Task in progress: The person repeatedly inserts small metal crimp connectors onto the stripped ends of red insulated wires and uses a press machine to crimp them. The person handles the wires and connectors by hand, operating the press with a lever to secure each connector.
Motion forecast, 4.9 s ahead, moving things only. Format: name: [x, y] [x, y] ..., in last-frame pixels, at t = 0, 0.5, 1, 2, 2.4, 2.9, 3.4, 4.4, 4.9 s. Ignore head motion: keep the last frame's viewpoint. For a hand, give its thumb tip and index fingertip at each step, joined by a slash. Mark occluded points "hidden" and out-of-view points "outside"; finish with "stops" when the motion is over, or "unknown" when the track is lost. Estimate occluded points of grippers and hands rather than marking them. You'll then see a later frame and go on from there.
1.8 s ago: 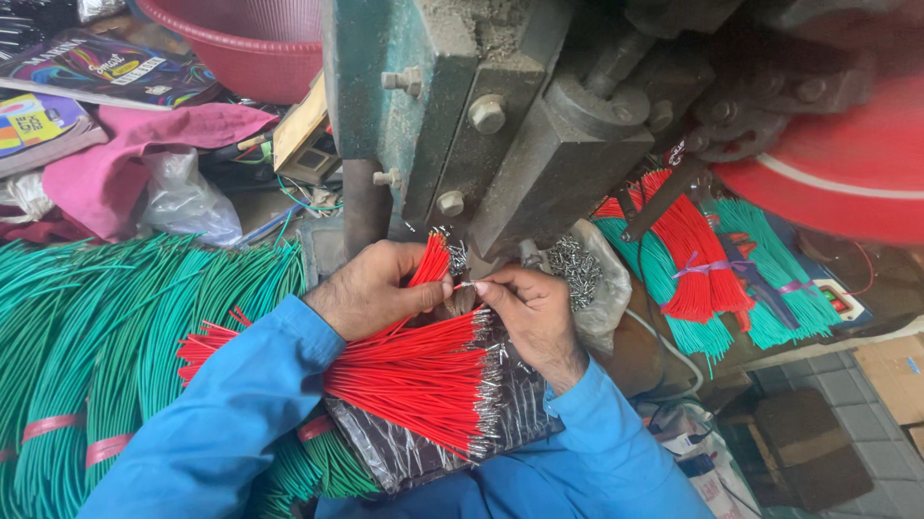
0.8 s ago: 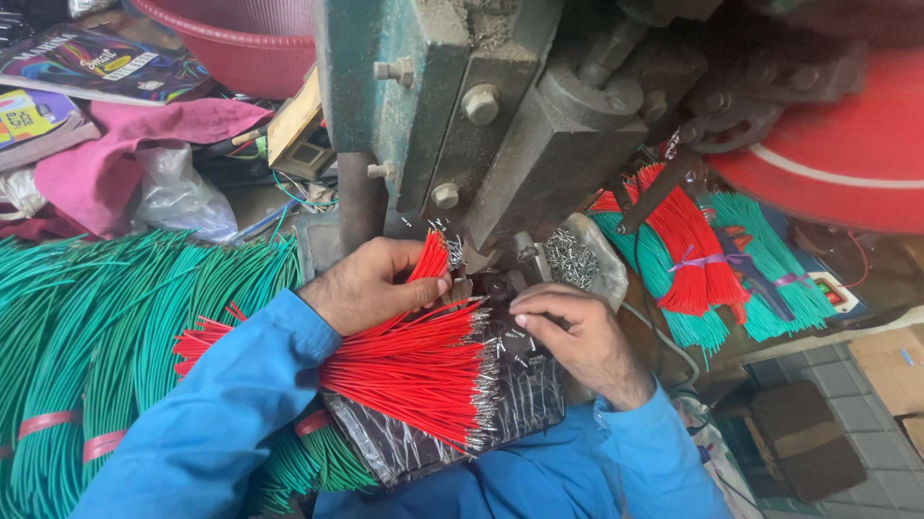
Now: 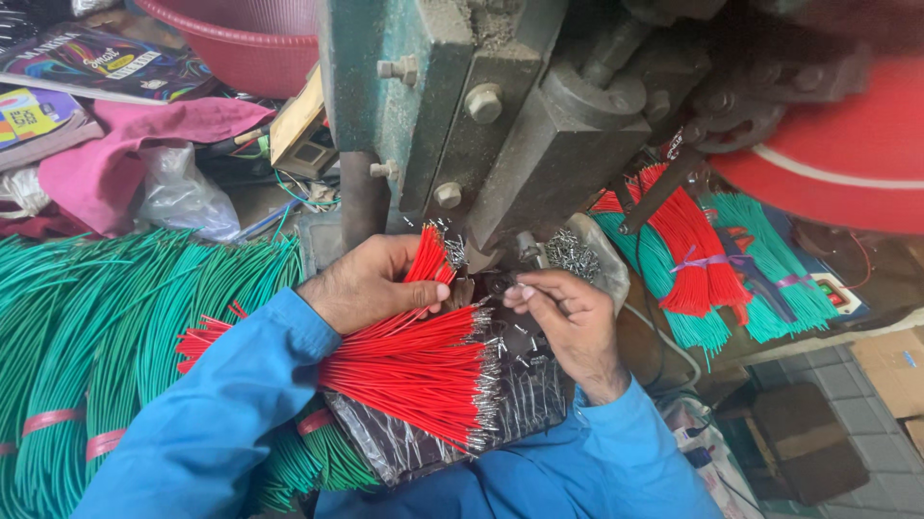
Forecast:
small metal crimp connector: [520, 288] [466, 277] [466, 278] hidden hidden hidden hidden hidden hidden
small metal crimp connector: hidden hidden hidden [532, 319] [497, 280] [467, 279] [463, 279] hidden hidden
small metal crimp connector: hidden hidden hidden hidden hidden hidden hidden [508, 300] [483, 283]
right hand: [529, 293]/[521, 277] [481, 281]/[477, 277] [479, 283]/[473, 280] [540, 328]/[536, 315] [511, 286]/[504, 275] [480, 283]/[476, 281] [477, 282]/[469, 281] [515, 303]/[510, 294] [495, 288]/[488, 275]

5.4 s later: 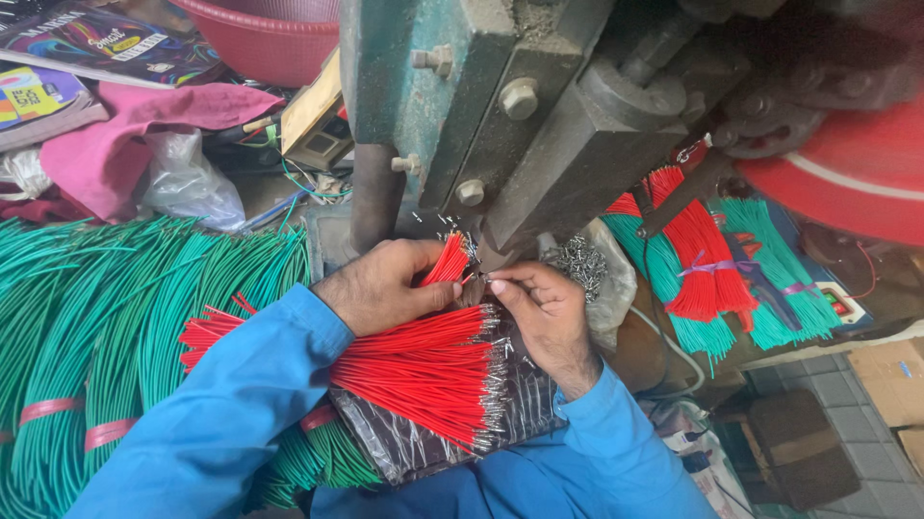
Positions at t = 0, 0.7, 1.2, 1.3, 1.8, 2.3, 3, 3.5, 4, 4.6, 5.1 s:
right hand: [497, 286]/[492, 277] [506, 289]/[502, 274] [507, 289]/[503, 276] [507, 289]/[504, 276] [509, 290]/[504, 276] [509, 290]/[505, 277] [508, 275]/[502, 267] [489, 276]/[484, 272] [491, 274]/[487, 279] [521, 345]/[518, 325] [522, 333]/[522, 324]

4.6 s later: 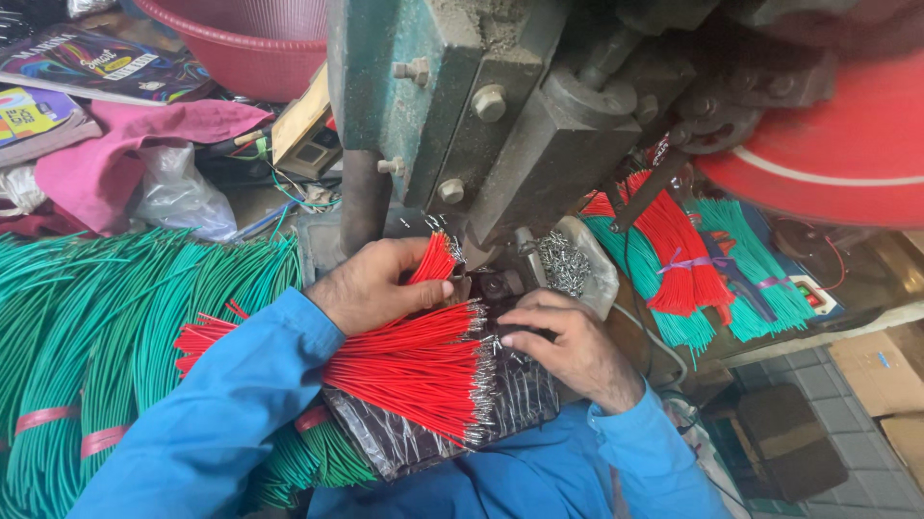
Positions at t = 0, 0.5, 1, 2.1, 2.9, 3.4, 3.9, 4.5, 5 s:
small metal crimp connector: hidden [503, 326] [470, 276] [462, 278] hidden hidden hidden hidden hidden
right hand: [510, 345]/[507, 326] [511, 333]/[511, 324] [486, 283]/[480, 271] [476, 282]/[473, 279] [500, 356]/[499, 344] [499, 345]/[499, 336] [511, 326]/[509, 319] [502, 333]/[503, 321] [522, 306]/[513, 299]

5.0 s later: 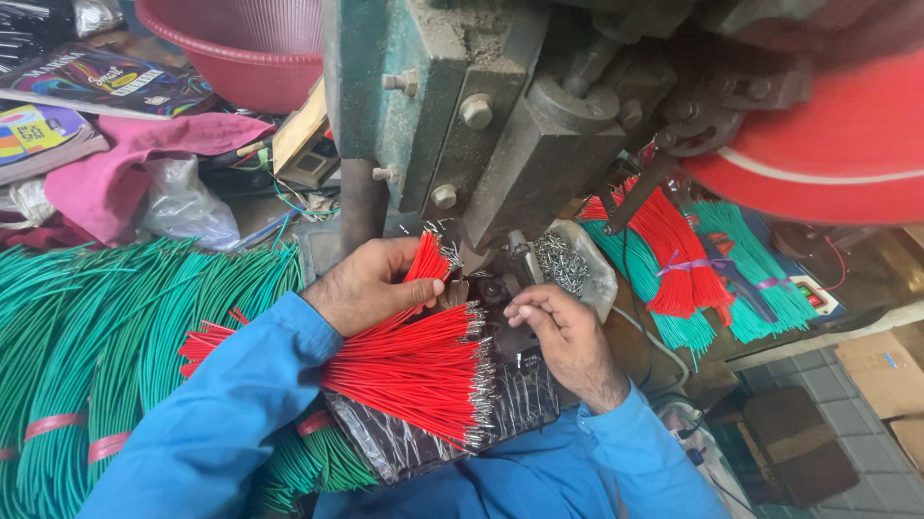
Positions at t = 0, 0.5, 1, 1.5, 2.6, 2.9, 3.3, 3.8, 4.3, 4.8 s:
small metal crimp connector: [517, 307] [468, 278] hidden hidden hidden hidden hidden hidden hidden hidden
small metal crimp connector: hidden hidden hidden [529, 360] [463, 283] [459, 283] [459, 284] [457, 281] hidden hidden
right hand: [522, 309]/[513, 303] [482, 281]/[476, 278] [473, 283]/[469, 279] [542, 361]/[531, 343] [478, 288]/[475, 281] [474, 288]/[471, 285] [473, 287]/[470, 285] [478, 294]/[469, 281] [534, 371]/[525, 351] [521, 352]/[519, 342]

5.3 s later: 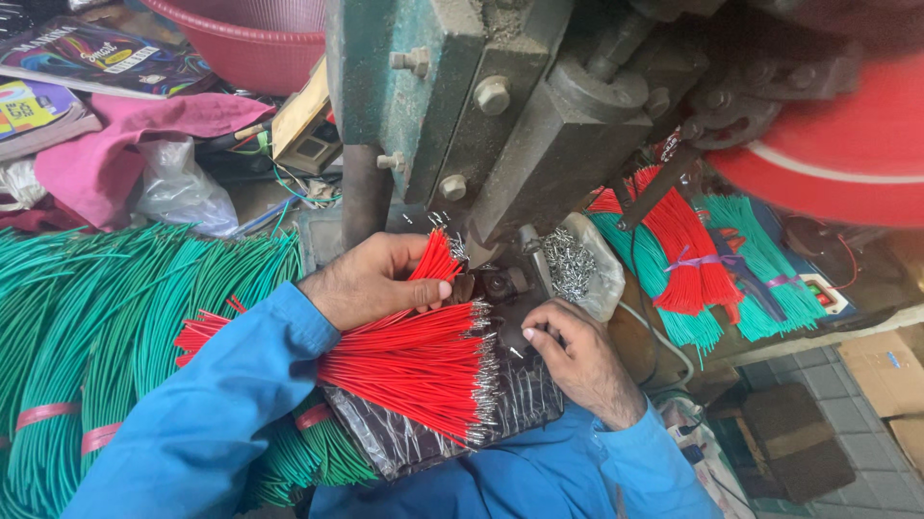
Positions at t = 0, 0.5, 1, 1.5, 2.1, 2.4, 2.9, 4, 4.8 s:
small bunch of red wires: [435, 261] [442, 279] [444, 287] [445, 290] [446, 284] [445, 281] [434, 261] [429, 255] [431, 254]
left hand: [450, 291]/[458, 284] [449, 318]/[456, 309] [445, 332]/[460, 319] [449, 331]/[464, 320] [457, 308]/[460, 325] [457, 306]/[458, 322] [449, 297]/[455, 289] [441, 286]/[446, 279] [447, 287]/[456, 272]
right hand: [530, 333]/[529, 326] [529, 327]/[530, 320] [531, 326]/[531, 322] [533, 326]/[533, 322] [538, 326]/[539, 321] [540, 325]/[539, 321] [544, 289]/[540, 278] [484, 280]/[481, 279] [517, 319]/[508, 314]

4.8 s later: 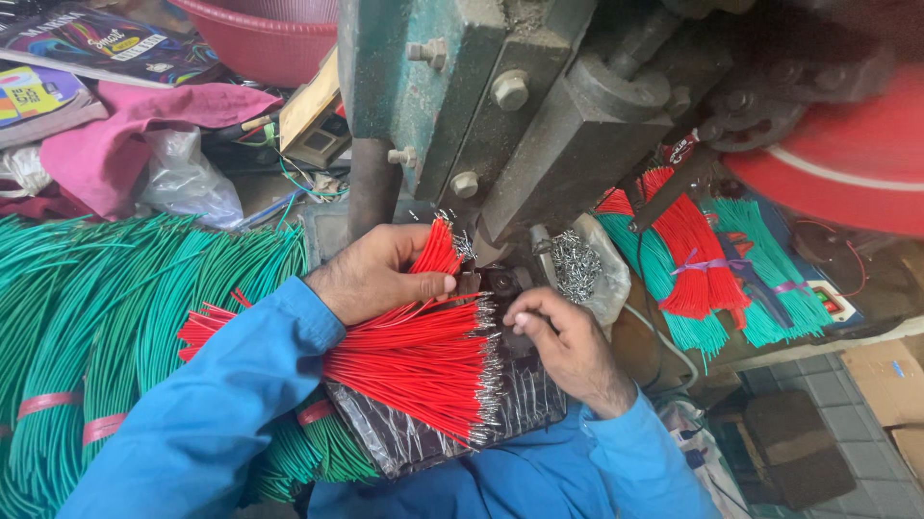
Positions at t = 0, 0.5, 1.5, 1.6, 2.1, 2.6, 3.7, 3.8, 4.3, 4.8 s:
small bunch of red wires: [436, 251] [438, 251] [438, 251] [446, 258] [448, 261] [450, 262] [451, 263] [450, 263] [449, 262] [441, 260]
pinch of metal crimp connectors: hidden hidden hidden hidden hidden [578, 280] [529, 341] stops
right hand: [520, 318]/[512, 314] [495, 273]/[491, 266] [506, 289]/[497, 280] [525, 285]/[517, 273] [573, 299]/[567, 276] [582, 276]/[579, 267] [540, 343]/[533, 332] [539, 343]/[531, 331] [549, 342]/[542, 334] [569, 313]/[567, 303]

